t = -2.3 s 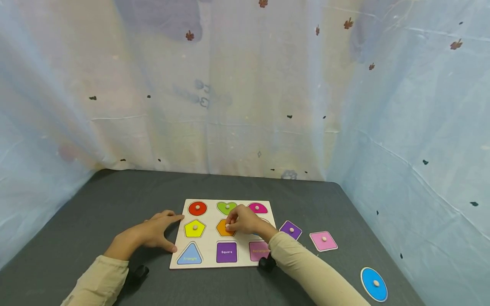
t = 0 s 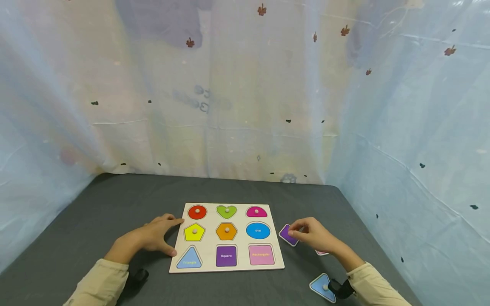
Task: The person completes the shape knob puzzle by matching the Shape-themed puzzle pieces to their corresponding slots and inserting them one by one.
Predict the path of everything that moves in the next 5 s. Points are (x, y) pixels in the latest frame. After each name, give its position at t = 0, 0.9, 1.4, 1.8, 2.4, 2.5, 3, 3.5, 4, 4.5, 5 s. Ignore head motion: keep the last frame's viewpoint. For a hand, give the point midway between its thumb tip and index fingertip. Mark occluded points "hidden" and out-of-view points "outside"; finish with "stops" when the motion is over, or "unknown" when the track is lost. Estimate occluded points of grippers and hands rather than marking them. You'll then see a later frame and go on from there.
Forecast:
blue oval puzzle piece: (374, 288) (374, 288) (374, 288) (374, 288) (374, 288) (374, 288) (372, 286) (359, 268) (348, 260) (340, 251) (330, 245)
right hand: (286, 235) (322, 248) (345, 260) (360, 271) unknown

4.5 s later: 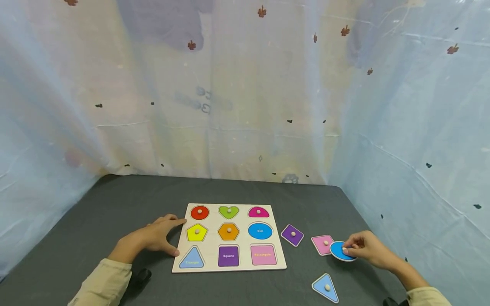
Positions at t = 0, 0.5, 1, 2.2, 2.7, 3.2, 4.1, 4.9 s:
blue oval puzzle piece: (342, 251) (333, 245) (324, 240) (313, 230) (306, 226) (304, 223) (298, 219) (291, 219)
right hand: (343, 252) (333, 247) (324, 242) (312, 232) (305, 229) (302, 226) (296, 221) (289, 221)

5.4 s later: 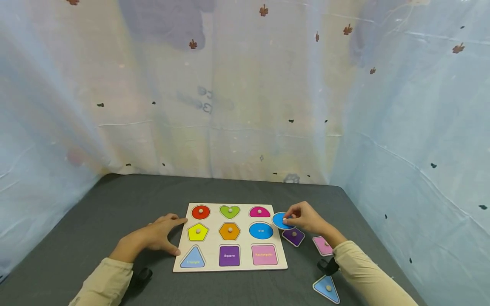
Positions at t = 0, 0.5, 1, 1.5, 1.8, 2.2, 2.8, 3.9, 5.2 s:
blue oval puzzle piece: (283, 221) (276, 221) (267, 226) (261, 228) stops
right hand: (281, 222) (274, 223) (265, 227) (258, 230) (257, 231) (257, 231) (257, 230) (277, 236) (315, 264)

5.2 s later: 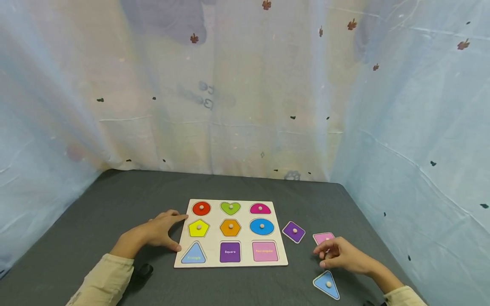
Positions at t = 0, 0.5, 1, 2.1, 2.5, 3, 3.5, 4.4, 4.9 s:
light blue triangle puzzle piece: (327, 284) (327, 284) (327, 285) (295, 248) (284, 245) (270, 240) (259, 238) (236, 240) (223, 240)
right hand: (316, 261) (327, 283) (327, 286) (294, 249) (283, 247) (270, 243) (258, 241) (234, 243) (220, 242)

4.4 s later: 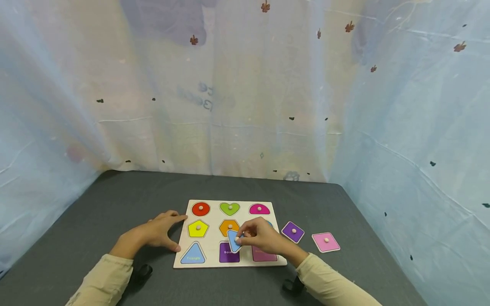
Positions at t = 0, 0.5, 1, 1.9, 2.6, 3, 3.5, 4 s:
light blue triangle puzzle piece: (235, 241) (223, 240) (207, 241) (193, 253) stops
right hand: (233, 243) (220, 242) (204, 242) (190, 252) (190, 254) stops

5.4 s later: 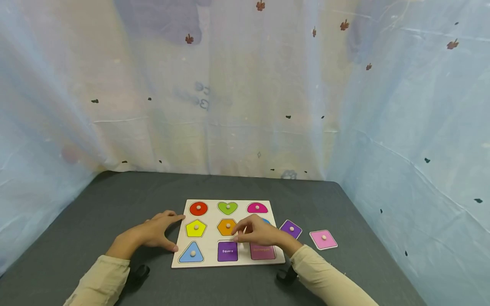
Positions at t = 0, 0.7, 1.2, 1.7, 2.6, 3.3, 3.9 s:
purple square puzzle piece: (291, 229) (291, 229) (291, 229) (291, 229) (290, 230) (290, 226) (285, 221)
right hand: (229, 240) (265, 230) (278, 226) (285, 223) (288, 231) (289, 226) (283, 222)

